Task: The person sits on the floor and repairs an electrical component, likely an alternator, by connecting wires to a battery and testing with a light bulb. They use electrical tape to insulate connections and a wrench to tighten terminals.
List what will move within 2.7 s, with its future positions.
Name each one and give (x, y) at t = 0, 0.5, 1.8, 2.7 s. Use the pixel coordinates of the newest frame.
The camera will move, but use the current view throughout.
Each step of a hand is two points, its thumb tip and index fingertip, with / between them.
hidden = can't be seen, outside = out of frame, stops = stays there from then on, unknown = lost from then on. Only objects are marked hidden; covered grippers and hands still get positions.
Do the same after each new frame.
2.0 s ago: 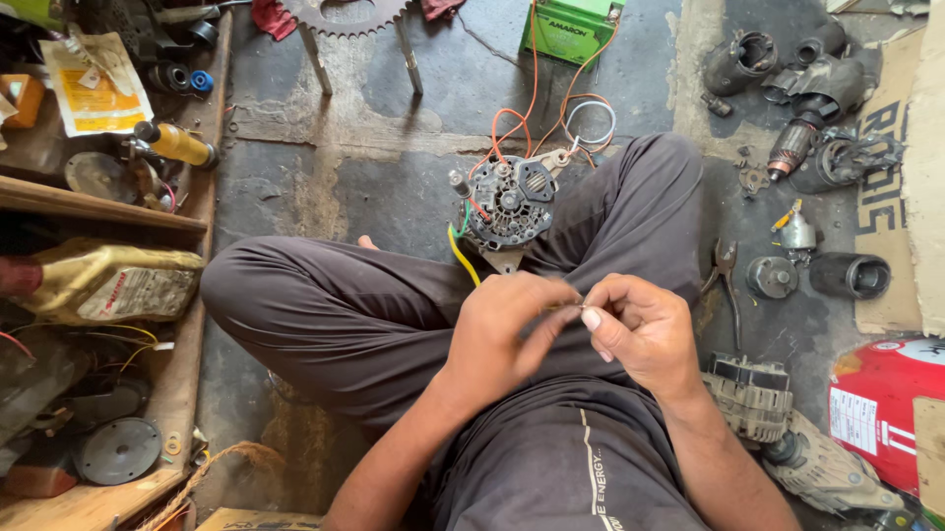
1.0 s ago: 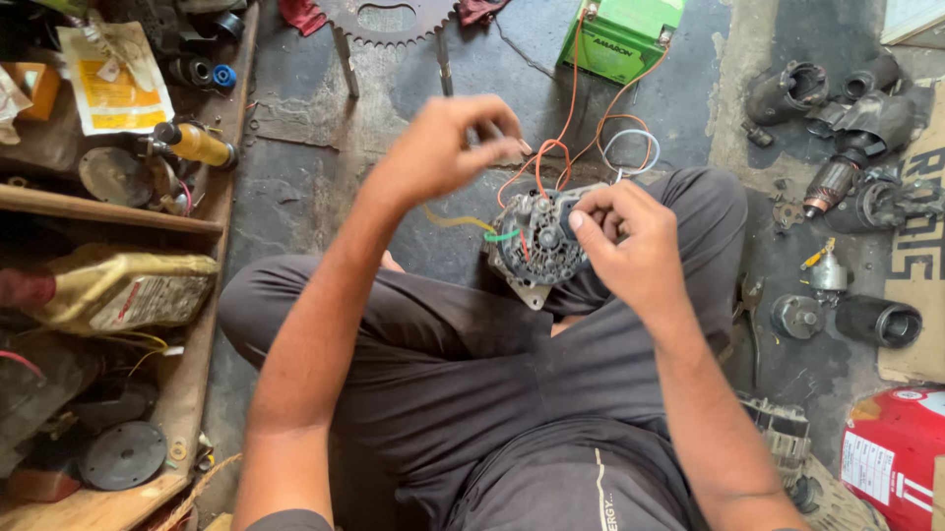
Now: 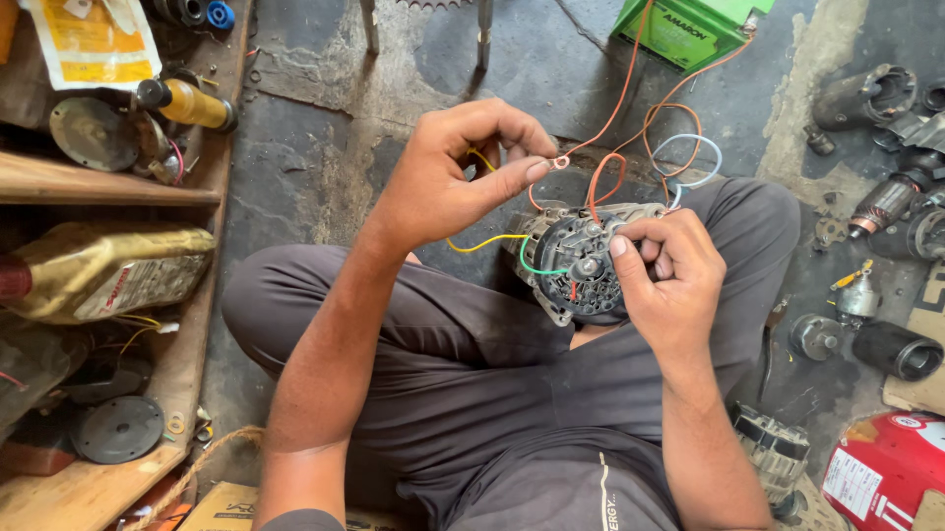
yellow wire with ring terminal: (461, 248) (467, 251) (549, 241) (535, 249)
test bulb with green and red leads: (585, 270) (599, 277) (552, 331) (532, 340)
left hand: (542, 171)/(542, 151) (542, 170)/(543, 151) (586, 270)/(582, 248) (567, 263)/(567, 237)
right hand: (614, 238)/(626, 237) (541, 246)/(543, 226) (601, 252)/(616, 245) (605, 249)/(592, 244)

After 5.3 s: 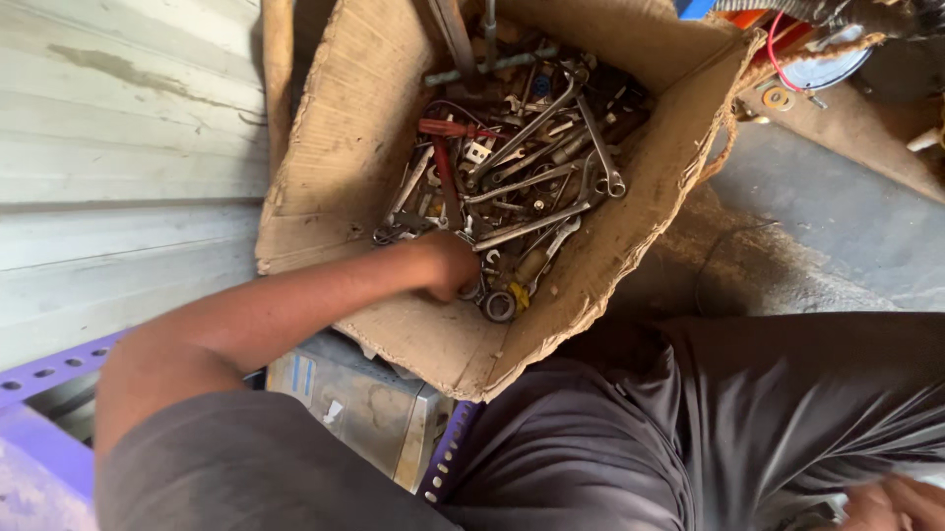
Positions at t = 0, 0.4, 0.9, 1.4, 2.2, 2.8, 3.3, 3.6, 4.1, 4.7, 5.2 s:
left hand: (444, 291)/(450, 288) (466, 288)/(461, 277) (539, 231)/(513, 214) outside outside outside outside outside outside outside outside
right hand: (876, 482)/(883, 486) (822, 485)/(820, 489) (828, 492)/(826, 495) outside outside outside outside outside outside outside outside

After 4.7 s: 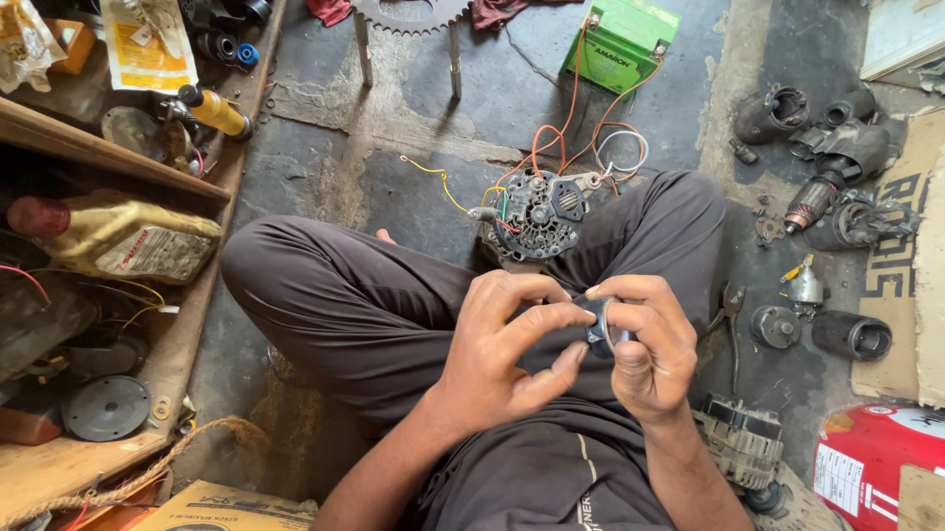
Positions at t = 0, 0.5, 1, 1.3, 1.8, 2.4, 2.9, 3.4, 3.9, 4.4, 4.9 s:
yellow wire with ring terminal: (444, 180) (444, 180) (444, 180) (444, 180) (444, 180) (444, 180) (444, 180) (400, 166) (367, 278) (390, 318) (379, 317)
test bulb with green and red leads: (483, 214) (483, 214) (483, 214) (483, 214) (483, 214) (483, 214) (483, 214) (510, 221) (511, 231) (522, 228) (514, 214)
black electrical tape roll: (605, 326) (608, 335) (671, 292) (630, 299) (615, 304) (593, 300) (608, 287) (563, 277) (487, 293) (481, 286) (492, 310)
left hand: (578, 351)/(578, 314) (572, 351)/(569, 333) (581, 379)/(571, 352) (606, 331)/(594, 282) (579, 306)/(579, 286) (565, 299)/(558, 283) (420, 207)/(435, 202) (484, 189)/(489, 180) (464, 257)/(459, 257) (467, 299)/(454, 259) (470, 294)/(468, 293)
right hand: (631, 349)/(602, 313) (629, 355)/(596, 325) (673, 309)/(667, 281) (616, 309)/(632, 303) (603, 314)/(612, 308) (599, 313)/(606, 286) (626, 302)/(625, 289) (575, 296)/(572, 286) (497, 310)/(491, 298) (494, 310)/(487, 294) (506, 326)/(500, 310)

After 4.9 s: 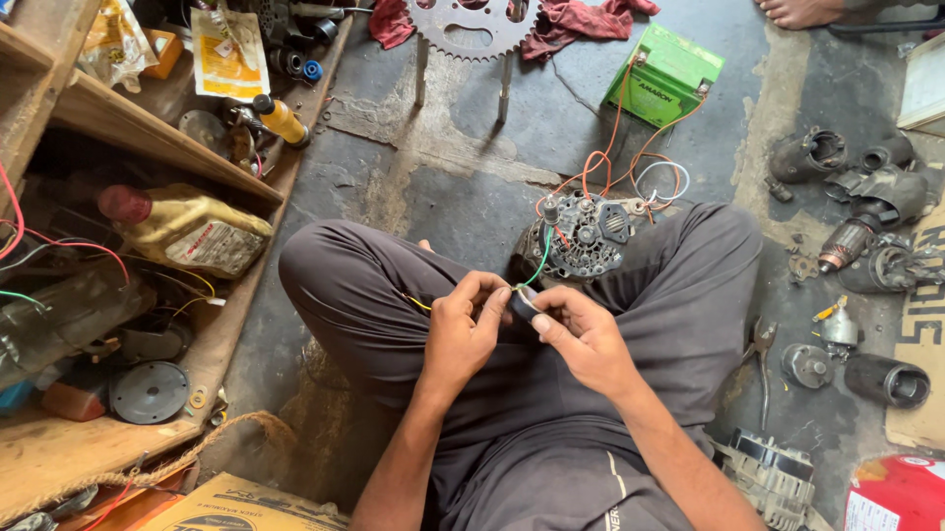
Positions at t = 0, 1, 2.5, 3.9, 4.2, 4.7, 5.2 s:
yellow wire with ring terminal: (422, 305) (434, 304) (444, 282) (473, 275) (470, 271) (480, 279) (476, 295)
test bulb with green and red leads: (549, 212) (549, 204) (521, 178) (549, 175) (550, 165) (570, 178) (573, 188)
black electrical tape roll: (524, 307) (530, 270) (511, 270) (488, 235) (482, 229) (497, 235) (493, 246)
metal pliers: (762, 344) (762, 344) (762, 344) (728, 318) (740, 324) (748, 316) (942, 161)
left hand: (505, 289)/(503, 288) (516, 295)/(515, 295) (499, 296)/(496, 295) (500, 260)/(487, 264) (493, 253)/(484, 260) (501, 262)/(493, 267) (497, 270)/(492, 275)
right hand: (538, 321)/(532, 307) (530, 307)/(541, 283) (541, 316)/(538, 228) (722, 313)/(744, 311) (748, 319)/(739, 322) (756, 307)/(748, 314) outside

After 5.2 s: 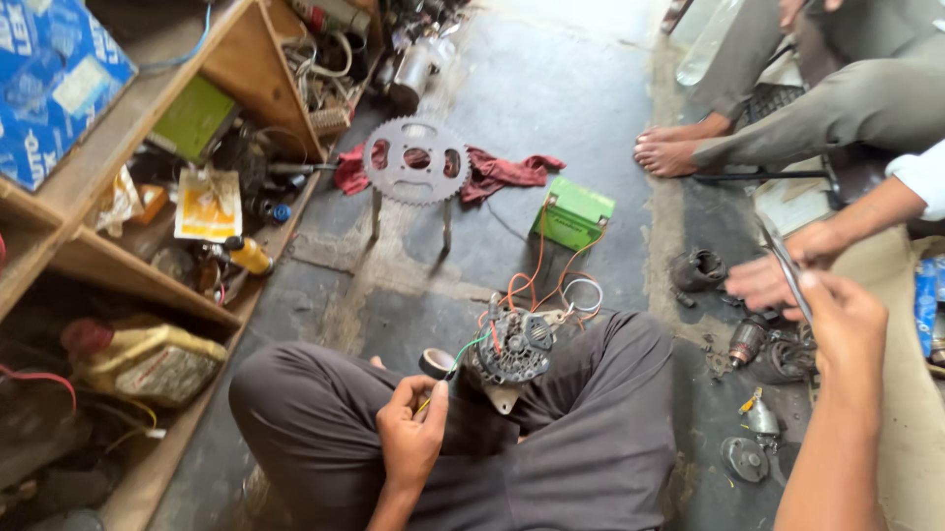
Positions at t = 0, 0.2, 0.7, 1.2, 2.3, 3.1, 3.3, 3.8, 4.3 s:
yellow wire with ring terminal: (422, 407) (425, 410) (451, 444) (430, 422) (426, 391) (428, 414) (416, 390) (427, 422) (414, 389)
black electrical tape roll: (437, 363) (442, 371) (448, 381) (471, 407) (469, 393) (473, 396) (476, 391) (456, 380) (456, 377)
metal pliers: (787, 268) (789, 236) hidden hidden hidden hidden hidden hidden hidden
left hand: (441, 384)/(438, 390) (446, 389)/(443, 399) (448, 394)/(448, 404) (451, 402)/(448, 407) (471, 411)/(460, 405) (454, 393)/(453, 396) (461, 399)/(455, 398) (448, 399)/(446, 398) (442, 406)/(437, 388)
right hand: (805, 280)/(799, 280) (810, 247)/(812, 244) (505, 430)/(496, 394) (474, 415)/(469, 412) (484, 396)/(481, 375) (475, 403)/(481, 400) (498, 393)/(471, 374) (467, 398)/(471, 363) (463, 402)/(465, 362)

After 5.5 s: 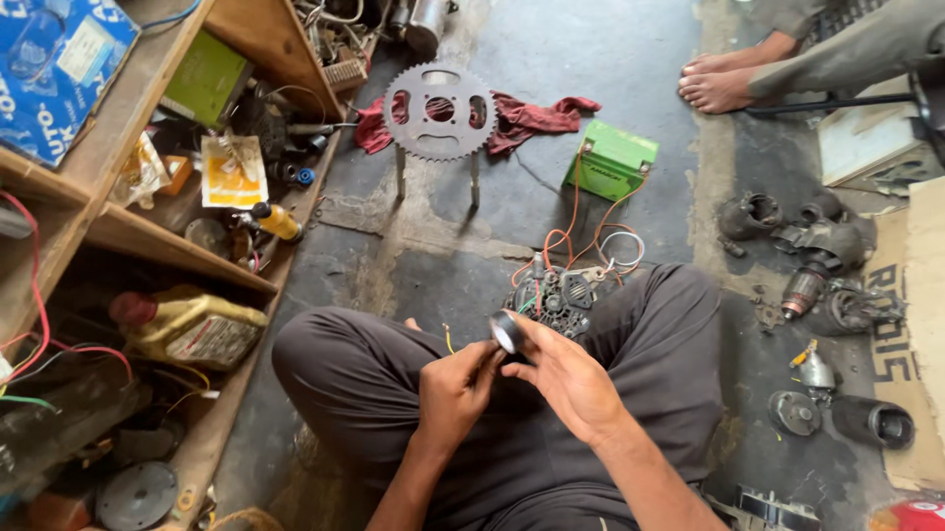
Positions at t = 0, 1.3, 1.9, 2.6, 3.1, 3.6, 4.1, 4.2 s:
yellow wire with ring terminal: (449, 342) hidden hidden (464, 435) (461, 428) (457, 420) (453, 413) (454, 436)
test bulb with green and red leads: (537, 268) (518, 277) (510, 286) (498, 288) (496, 287) (486, 301) (499, 304) (486, 297)
black electrical tape roll: (506, 332) (479, 338) (489, 359) (464, 340) (484, 370) (509, 410) (544, 465) (611, 420)
left hand: (500, 352)/(497, 341) (481, 361)/(476, 351) (467, 354)/(463, 360) (468, 350)/(471, 365) (470, 357)/(463, 360) (490, 367)/(488, 358) (475, 340)/(472, 335) (471, 349)/(471, 348)
right hand: (542, 335)/(510, 320) (488, 366)/(488, 327) (496, 359)/(489, 365) (490, 373)/(488, 341) (487, 359)/(486, 360) (493, 372)/(505, 370) (554, 458)/(542, 441) (623, 434)/(597, 422)

